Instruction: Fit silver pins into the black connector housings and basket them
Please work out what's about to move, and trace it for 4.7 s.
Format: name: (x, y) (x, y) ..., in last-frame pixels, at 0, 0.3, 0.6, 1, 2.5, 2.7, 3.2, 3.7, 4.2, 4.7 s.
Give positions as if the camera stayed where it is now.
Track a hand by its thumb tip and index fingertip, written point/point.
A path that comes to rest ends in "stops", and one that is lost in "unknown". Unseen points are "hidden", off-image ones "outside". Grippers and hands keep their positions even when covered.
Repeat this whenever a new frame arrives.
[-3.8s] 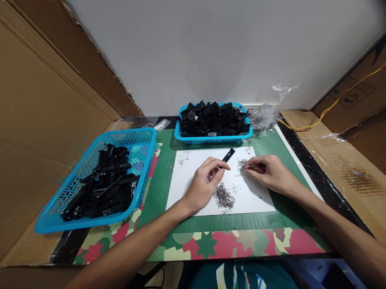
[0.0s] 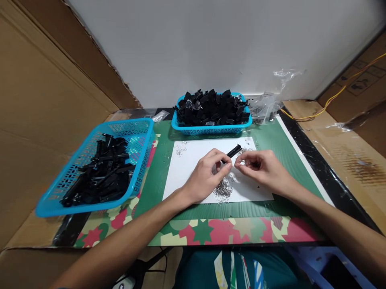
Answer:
black connector housing: (231, 153) (232, 155) (229, 156) (229, 164) (231, 163) (230, 166) stops
thin metal pick tool: (244, 163) (245, 159) (253, 147) (248, 154) (250, 152) (247, 160) (245, 165) (247, 166) (246, 165) (244, 165)
left hand: (232, 165)/(233, 168) (232, 166)/(233, 168) (227, 162)/(232, 152) (233, 168)/(236, 163) (232, 165)/(234, 162) (235, 172)/(234, 168) (237, 175)/(238, 171) (239, 177)/(239, 173) stops
right hand: (237, 166)/(236, 169) (236, 160)/(237, 163) (245, 148)/(246, 153) (240, 157)/(242, 160) (244, 151)/(244, 157) (240, 158)/(242, 165) (242, 165)/(241, 168) (244, 168)/(243, 169) (240, 164)/(242, 168) (238, 164)/(241, 169)

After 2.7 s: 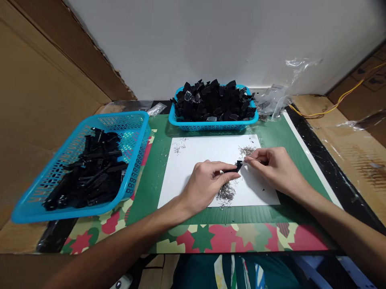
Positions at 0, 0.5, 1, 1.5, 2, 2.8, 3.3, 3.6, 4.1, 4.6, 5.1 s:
black connector housing: (234, 168) (235, 170) (236, 171) (236, 170) (235, 171) (234, 170) (235, 169) (236, 167) (238, 167) (237, 166) (229, 148)
thin metal pick tool: (252, 161) (249, 166) (251, 167) (250, 166) (249, 166) (249, 162) (259, 146) (253, 148) (252, 151) (250, 149) (255, 143)
left hand: (239, 175)/(238, 169) (241, 177)/(242, 173) (244, 180)/(243, 175) (242, 177)/(242, 174) (242, 178)/(242, 177) (240, 177)/(240, 176) (237, 175)/(238, 173) (235, 174)/(238, 171) (234, 173)/(239, 173) (235, 170)/(238, 170) (226, 154)/(223, 146)
right hand: (244, 159)/(246, 166) (246, 166)/(244, 168) (247, 169)/(247, 169) (243, 165)/(245, 169) (242, 164)/(245, 170) (243, 162)/(243, 166) (257, 148)/(251, 147) (247, 150)/(248, 155) (244, 152)/(247, 157) (244, 152)/(246, 158) (255, 142)/(249, 145)

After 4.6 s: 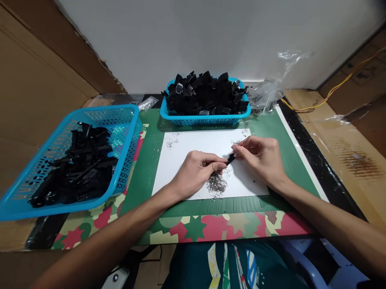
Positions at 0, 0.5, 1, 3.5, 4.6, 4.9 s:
black connector housing: (229, 160) (220, 142) (176, 85) hidden hidden hidden
thin metal pick tool: (241, 144) (246, 137) (232, 151) (235, 166) (240, 167) (242, 167)
left hand: (226, 164)/(229, 164) (217, 148)/(214, 141) (179, 90)/(180, 86) unknown
right hand: (235, 146)/(237, 152) (246, 136)/(240, 139) (236, 154)/(229, 156) (234, 169)/(232, 172) (239, 174)/(244, 179) (239, 170)/(241, 176)

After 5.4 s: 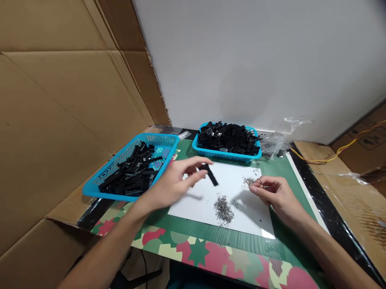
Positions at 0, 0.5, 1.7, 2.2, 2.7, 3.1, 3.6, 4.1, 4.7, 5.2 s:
black connector housing: (210, 174) (240, 188) (239, 195) (242, 192) (237, 185) (238, 187) (235, 173) (235, 172) (238, 174) (238, 176)
left hand: (205, 170)/(210, 164) (236, 193)/(243, 188) (240, 201)/(245, 196) (239, 198)/(245, 193) (237, 193)/(243, 185) (236, 193)/(243, 188) (233, 186)/(236, 184) (235, 185)/(237, 186) (243, 193)/(240, 189) (241, 190)/(238, 192)
right hand: (249, 187)/(254, 192) (250, 182)/(256, 188) (247, 190)/(253, 198) (250, 186)/(252, 196) (252, 192)/(249, 194) (253, 192)/(254, 198) (252, 190)/(252, 193) (250, 193)/(249, 196) (244, 188)/(245, 193) (244, 188)/(242, 189)

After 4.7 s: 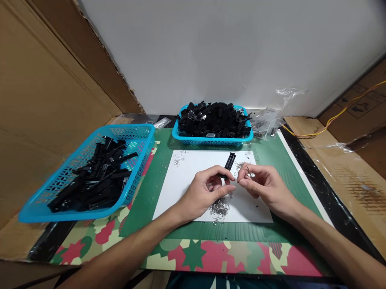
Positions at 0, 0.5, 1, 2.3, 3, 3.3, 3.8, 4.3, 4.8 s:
black connector housing: (229, 165) (229, 167) (228, 164) (234, 176) (236, 178) (236, 184) (240, 186) (235, 187) (236, 186)
thin metal pick tool: (247, 174) (249, 179) (252, 184) (243, 202) (251, 181) (249, 183) (252, 164) (247, 169) (247, 171)
left hand: (237, 187)/(233, 181) (235, 184)/(231, 185) (230, 180)/(233, 175) (230, 191)/(234, 165) (236, 188)/(235, 176) (233, 189)/(234, 183) (234, 191)/(236, 188) stops
right hand: (237, 182)/(239, 186) (237, 182)/(235, 182) (248, 183)/(242, 185) (243, 192)/(233, 190) (247, 180)/(241, 181) (244, 184)/(240, 187) (244, 171)/(243, 174) (238, 177)/(239, 182) (239, 177)/(239, 183)

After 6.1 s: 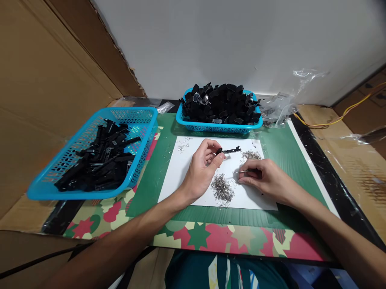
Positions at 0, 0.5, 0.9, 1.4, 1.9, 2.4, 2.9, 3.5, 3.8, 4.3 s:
black connector housing: (228, 151) (235, 154) (240, 159) (239, 156) stops
thin metal pick tool: (243, 172) (250, 163) (248, 165) (248, 161) (251, 158) (252, 158) (250, 160) (250, 165) (247, 168) (247, 172)
left hand: (226, 154)/(221, 150) (233, 162)/(238, 163) (240, 170)/(239, 175) (239, 168)/(240, 172) (241, 173)/(239, 174) (239, 172)/(238, 172) (242, 171)/(240, 173) (237, 169)/(235, 172) (234, 171)/(235, 173) (235, 172)/(236, 173)
right hand: (239, 179)/(239, 181) (242, 170)/(246, 171) (241, 169)/(243, 172) (240, 169)/(244, 172) (243, 166)/(248, 171) (243, 166)/(248, 173) (240, 169)/(240, 172) (239, 167)/(239, 167) (241, 169)/(238, 171) (244, 171)/(239, 172)

